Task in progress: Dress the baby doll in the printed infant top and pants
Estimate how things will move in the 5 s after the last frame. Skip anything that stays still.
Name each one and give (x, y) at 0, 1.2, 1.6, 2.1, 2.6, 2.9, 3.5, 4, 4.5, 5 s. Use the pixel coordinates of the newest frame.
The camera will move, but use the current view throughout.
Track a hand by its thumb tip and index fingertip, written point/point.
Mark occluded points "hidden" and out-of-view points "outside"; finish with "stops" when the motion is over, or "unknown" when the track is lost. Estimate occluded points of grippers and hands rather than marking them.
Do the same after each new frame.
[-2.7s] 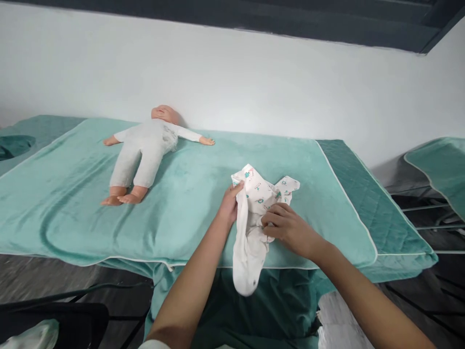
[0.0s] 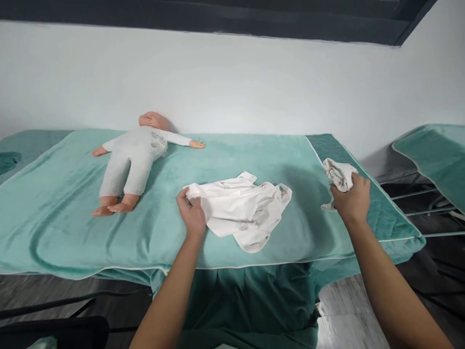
white printed long-sleeved infant top: (240, 207) (240, 208) (243, 208) (241, 211) (253, 192) (246, 178) (231, 192) (227, 188) (245, 182) (236, 201)
white printed infant pants: (339, 177) (319, 187) (325, 192) stops
left hand: (199, 198)/(188, 189) (195, 200)/(181, 190) (231, 189)/(236, 182) (247, 187)/(250, 188) (229, 145)/(211, 152) (198, 148)/(186, 152) (188, 143)/(181, 145) (196, 153)/(185, 151) (192, 162)/(184, 154) (191, 165)/(184, 162)
right hand: (329, 187)/(339, 177) (311, 193)/(323, 174) (320, 196)/(335, 173) (260, 190)/(258, 185) (273, 149)/(270, 149) (303, 157)/(293, 151) (273, 163)/(266, 153) (268, 149)/(261, 148) (306, 160)/(293, 155) (283, 168)/(274, 164)

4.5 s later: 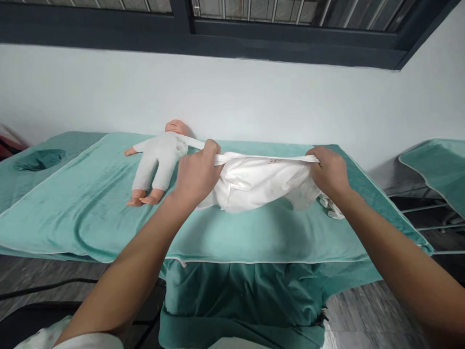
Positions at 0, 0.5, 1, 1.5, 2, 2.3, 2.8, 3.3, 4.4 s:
white printed long-sleeved infant top: (261, 181) (250, 199) (247, 201) (247, 197) (247, 194) (248, 192) (247, 182) (247, 182) (244, 178)
left hand: (221, 161)/(216, 154) (215, 165)/(209, 162) (241, 191)/(247, 187) (241, 197)/(244, 190) (233, 184)/(225, 172) (234, 177)/(227, 166) (237, 166)/(231, 159) (237, 163)/(230, 158) (231, 189)/(230, 181)
right hand: (315, 164)/(304, 160) (294, 171)/(285, 168) (254, 183)/(252, 181) (255, 180)/(261, 169) (261, 180)/(265, 168) (260, 176)/(266, 166) (257, 165)/(263, 160) (256, 163)/(263, 161) (248, 190)/(254, 180)

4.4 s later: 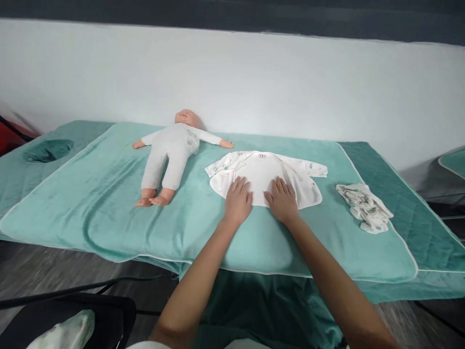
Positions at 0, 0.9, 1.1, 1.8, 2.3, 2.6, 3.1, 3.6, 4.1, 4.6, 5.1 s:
left hand: (248, 191)/(247, 182) (201, 164)/(204, 154) (209, 165)/(208, 162) (251, 192)/(250, 194) (227, 188)/(228, 183) (237, 191)/(237, 195) (238, 190)/(240, 189) (277, 193)/(276, 189) (292, 188)/(294, 181) (303, 198)/(299, 203) (307, 202)/(300, 209)
right hand: (267, 193)/(273, 181) (242, 156)/(246, 151) (244, 156)/(248, 151) (253, 160)/(255, 157) (239, 162)/(236, 156) (234, 165)/(232, 158) (242, 172)/(236, 164) (290, 165)/(292, 167) (297, 160)/(296, 157) (284, 169)/(280, 162) (278, 171)/(278, 161)

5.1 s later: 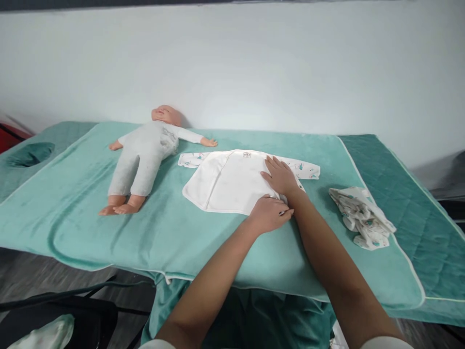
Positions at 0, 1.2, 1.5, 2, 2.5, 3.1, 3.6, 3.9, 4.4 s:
baby doll with white cloth body: (150, 142) (150, 142) (150, 142) (150, 142) (150, 142) (148, 145) (167, 145) (221, 155) (249, 166)
left hand: (292, 210)/(284, 218) (256, 180)/(259, 177) (233, 161)/(234, 153) (226, 175)/(226, 164) (200, 228)/(208, 212) (122, 158)/(130, 156) (144, 151)/(160, 153) (198, 165)/(209, 160) unknown
right hand: (264, 172)/(265, 160) (262, 163)/(265, 155) (261, 164)/(266, 154) (269, 175)/(274, 164) (272, 227)/(281, 204) (166, 126)/(183, 120) (168, 116)/(186, 116) (221, 120)/(240, 116) (247, 137)/(258, 126)

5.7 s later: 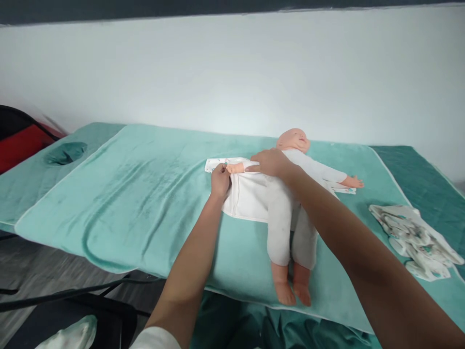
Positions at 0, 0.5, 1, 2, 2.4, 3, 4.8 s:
baby doll with white cloth body: (292, 180) (291, 179) (291, 180) (279, 180) (283, 181) (283, 181) (270, 179)
white printed long-sleeved infant top: (253, 192) (253, 194) (251, 191) (260, 179) (266, 185) (267, 182) (298, 200)
left hand: (231, 169)/(230, 172) (242, 170)/(242, 175) (233, 171)/(231, 170) (285, 156)/(280, 160) (266, 180)/(263, 174) (287, 202)/(287, 206) (312, 167)/(318, 165)
right hand: (245, 169)/(256, 169) (245, 164)/(252, 163) (302, 154)/(301, 149) (295, 174)/(299, 160) (297, 174)/(299, 161) (297, 175)/(299, 162) (330, 178)/(332, 181)

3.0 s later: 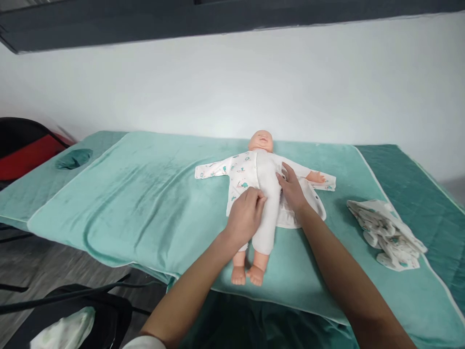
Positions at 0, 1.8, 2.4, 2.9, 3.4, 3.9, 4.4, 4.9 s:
baby doll with white cloth body: (257, 178) (255, 179) (249, 177) (247, 176) (253, 181) stops
white printed long-sleeved infant top: (246, 180) (283, 199) (283, 189) (287, 188) (270, 182) (256, 180) stops
left hand: (261, 198)/(261, 201) (293, 166)/(299, 165) (280, 163)/(285, 163) (280, 168)/(280, 164) (274, 156)/(279, 156) (238, 164)/(242, 161) (227, 213)/(229, 205) (228, 212)/(230, 213)
right hand: (276, 174)/(281, 162) (311, 177)/(313, 179) (339, 165)/(347, 176) (352, 154)/(352, 169) (285, 194)/(279, 182) (275, 189)/(275, 178) (276, 213)/(284, 195) (284, 210)/(286, 203)

